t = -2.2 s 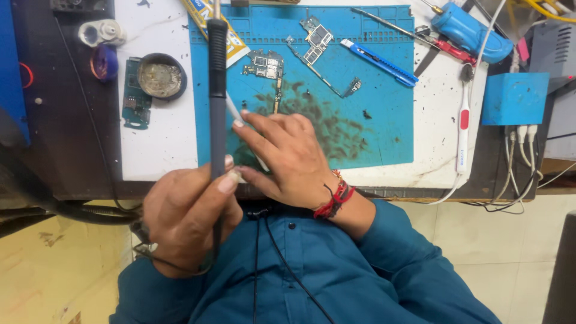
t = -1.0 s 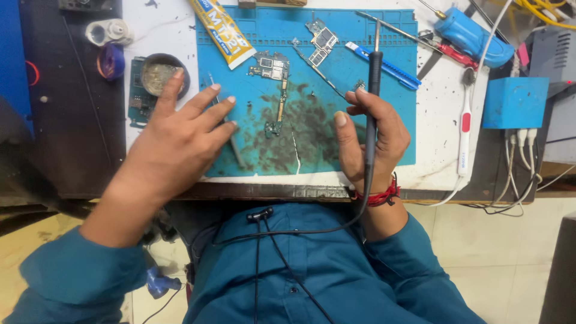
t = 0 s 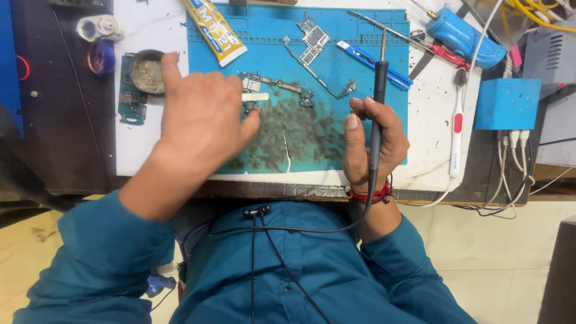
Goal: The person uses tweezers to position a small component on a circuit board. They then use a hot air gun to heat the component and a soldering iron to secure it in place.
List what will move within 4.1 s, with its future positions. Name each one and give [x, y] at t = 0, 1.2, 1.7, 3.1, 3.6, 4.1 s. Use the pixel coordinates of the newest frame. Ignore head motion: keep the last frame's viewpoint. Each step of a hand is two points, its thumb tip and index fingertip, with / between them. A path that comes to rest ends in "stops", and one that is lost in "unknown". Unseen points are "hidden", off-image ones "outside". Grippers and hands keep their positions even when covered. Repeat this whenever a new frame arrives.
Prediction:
grey and black soldering iron: [378, 108] [361, 112] [330, 140] [323, 139] stops
metal tweezers: [250, 97] [207, 170] [229, 101] [245, 111] stops
long narrow phone circuit board: [268, 82] [249, 89] stops
left hand: [256, 113]/[230, 100] [229, 164]/[229, 141] [261, 100]/[255, 94] [269, 102]/[262, 98] stops
right hand: [354, 117]/[368, 100] [356, 127]/[376, 87] [314, 127]/[323, 116] [303, 125]/[312, 119] stops

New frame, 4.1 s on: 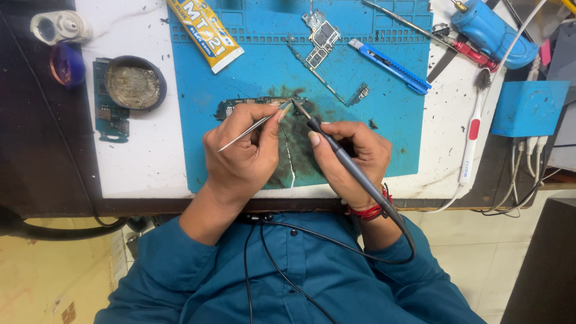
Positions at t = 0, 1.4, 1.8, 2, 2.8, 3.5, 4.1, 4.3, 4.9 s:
grey and black soldering iron: [339, 152] [340, 159] [325, 167] [311, 157] [310, 161] [308, 160] [305, 162] [303, 161] [318, 159]
metal tweezers: [254, 127] [182, 122] [194, 131] [204, 129] [205, 129] [204, 128] [204, 128] [205, 129] [180, 117]
left hand: [279, 112]/[271, 109] [226, 107]/[210, 103] [231, 114]/[221, 112] [236, 113]/[229, 111] [237, 113]/[230, 110] [237, 113]/[230, 110] [238, 113]/[230, 110] [238, 113]/[230, 112] [221, 100]/[213, 108]
right hand: [316, 135]/[326, 127] [316, 141]/[327, 135] [302, 150]/[311, 145] [287, 140]/[296, 132] [287, 139]/[296, 131] [284, 139]/[293, 129] [282, 141]/[290, 131] [280, 142]/[289, 131] [289, 135]/[302, 123]

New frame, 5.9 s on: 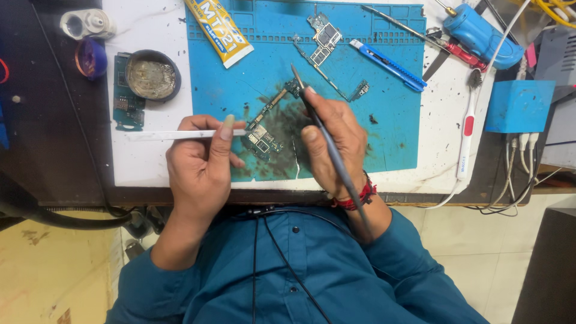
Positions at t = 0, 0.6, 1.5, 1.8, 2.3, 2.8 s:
grey and black soldering iron: [328, 141] [332, 148] [321, 152] [318, 155] [320, 158] [326, 149]
metal tweezers: [187, 135] [216, 115] [228, 106] stops
left hand: [229, 125]/[227, 129] [248, 103]/[246, 78] [257, 99]/[258, 94] stops
right hand: [302, 124]/[310, 94] [311, 131]/[321, 123] [301, 134]/[313, 128] [299, 136]/[310, 132] [299, 138]/[309, 133] [305, 134]/[315, 127]

